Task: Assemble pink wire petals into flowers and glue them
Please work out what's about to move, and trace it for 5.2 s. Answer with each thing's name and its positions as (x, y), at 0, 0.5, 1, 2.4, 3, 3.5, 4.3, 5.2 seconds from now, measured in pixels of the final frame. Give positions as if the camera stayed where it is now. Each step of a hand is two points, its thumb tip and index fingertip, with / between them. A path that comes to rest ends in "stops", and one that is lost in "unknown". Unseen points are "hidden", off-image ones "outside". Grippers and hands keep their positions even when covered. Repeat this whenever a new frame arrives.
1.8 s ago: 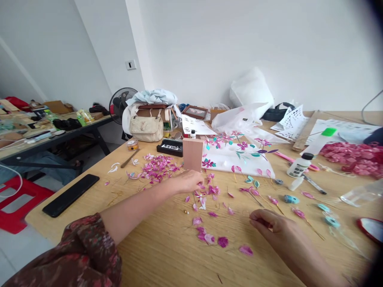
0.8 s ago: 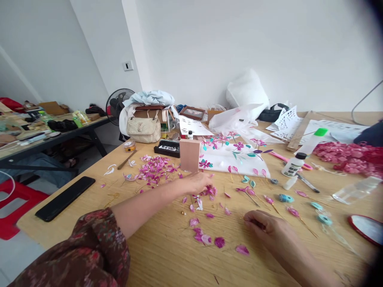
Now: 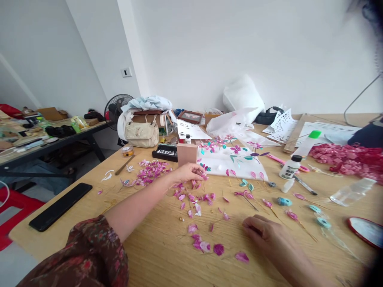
pink wire petal: (204, 174) (206, 170) (227, 189) (232, 211) (231, 215) (228, 215) (226, 208) (194, 235)
left hand: (205, 180)/(206, 177) (207, 175)/(206, 173) (228, 191)/(229, 191) (231, 198)/(228, 209) (232, 209)/(226, 219) (234, 206)/(229, 215) (231, 203)/(226, 208) (198, 235)/(198, 237)
right hand: (246, 224)/(245, 235) (257, 228)/(257, 237) (254, 207)/(247, 203) (233, 215)/(242, 228) (230, 218)/(241, 230) (232, 214)/(240, 231) (230, 212)/(230, 225) (228, 249)/(224, 256)

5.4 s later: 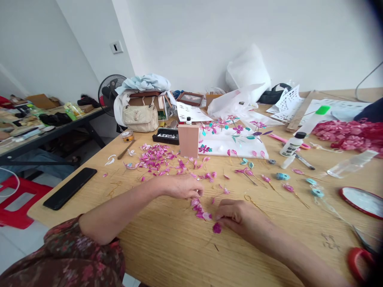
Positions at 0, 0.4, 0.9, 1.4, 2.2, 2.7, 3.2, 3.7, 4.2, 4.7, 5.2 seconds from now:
pale pink wire petal: hidden hidden (191, 159) (193, 158) (189, 153) (216, 165) (246, 182) (236, 184) (237, 187) (239, 189) (237, 186)
left hand: (196, 196)/(198, 202) (205, 172)/(194, 177) (185, 156)/(189, 158) (192, 159)/(190, 159) (186, 152)/(188, 156) (211, 167)/(219, 169) (238, 182)/(249, 176) (239, 180)/(232, 190) (240, 183)/(232, 191) (246, 186)/(228, 196) (240, 179)/(234, 189)
right hand: (225, 215)/(224, 228) (263, 194)/(267, 201) (254, 198)/(259, 205) (259, 199)/(262, 207) (258, 201)/(261, 209) (252, 180)/(242, 178) (246, 185)/(244, 200) (236, 189)/(234, 194) (236, 187)/(237, 199) (237, 190)/(243, 203) (237, 186)/(237, 197)

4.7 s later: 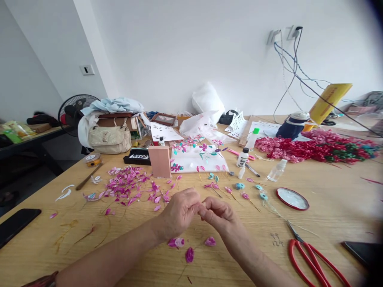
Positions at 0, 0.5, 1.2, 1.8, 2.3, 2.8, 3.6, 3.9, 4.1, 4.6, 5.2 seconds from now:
pale pink wire petal: (200, 206) (200, 204) (198, 206) (202, 204) (200, 202) (203, 204) (198, 194) (200, 195) (202, 192) (209, 195) (207, 197)
gold wire loop with twisted stem: (213, 218) (213, 218) (213, 218) (213, 218) (213, 218) (213, 218) (220, 218) (215, 208) (215, 202) (209, 201) (206, 202)
left hand: (205, 203)/(192, 215) (201, 196)/(198, 207) (200, 200)/(195, 212) (201, 199)/(197, 209) (199, 197)/(199, 208) (203, 210)/(201, 212) (201, 199)/(200, 198) (203, 201)/(202, 197) (206, 196)/(205, 194) (211, 196)/(215, 196) (211, 200)/(216, 208)
right hand: (198, 208)/(206, 221) (199, 204)/(201, 215) (198, 206)/(202, 219) (199, 204)/(201, 212) (200, 205)/(203, 211) (205, 198)/(206, 204) (222, 215)/(218, 217) (219, 209)/(222, 212) (215, 196)/(220, 199) (209, 193)/(216, 202) (206, 196)/(214, 204)

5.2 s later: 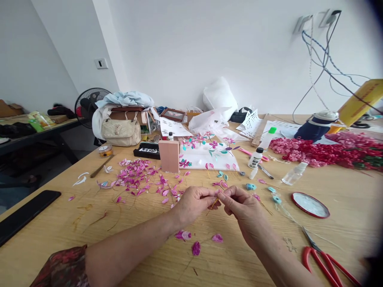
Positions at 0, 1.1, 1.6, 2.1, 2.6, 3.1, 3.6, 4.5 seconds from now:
left hand: (222, 198)/(227, 206) (217, 204)/(217, 201) (219, 200)/(217, 198) (218, 197)/(216, 201) (220, 199)/(218, 200) (218, 198)/(219, 198) stops

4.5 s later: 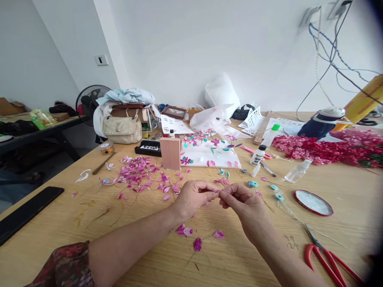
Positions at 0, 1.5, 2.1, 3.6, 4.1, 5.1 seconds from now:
left hand: (221, 194)/(222, 194) (220, 199)/(220, 203) (222, 198)/(218, 201) stops

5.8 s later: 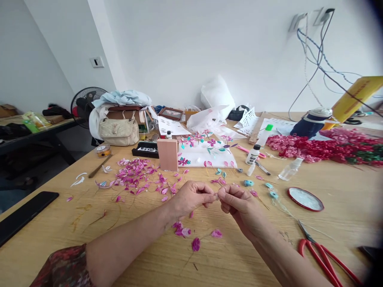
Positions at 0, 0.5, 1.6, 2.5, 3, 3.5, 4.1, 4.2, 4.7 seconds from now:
white glue pen: (251, 169) (251, 169) (251, 169) (251, 166) (252, 192) (249, 199) (245, 209) (245, 209) (249, 215)
pale pink wire petal: (218, 195) (218, 194) (216, 191) (215, 187) (219, 190) (224, 196) stops
gold wire loop with twisted stem: (217, 196) (217, 195) (215, 191) (213, 188) (217, 191) (223, 197) stops
left hand: (221, 198)/(216, 201) (221, 196)/(218, 199) (217, 193)/(214, 196) (216, 188)/(213, 193) (222, 191)/(218, 197) (228, 197)/(224, 203) (229, 199)/(226, 205) stops
right hand: (218, 192)/(222, 199) (218, 190)/(224, 198) (220, 188)/(226, 198) (247, 166)/(248, 168) (261, 202)/(249, 191) unknown

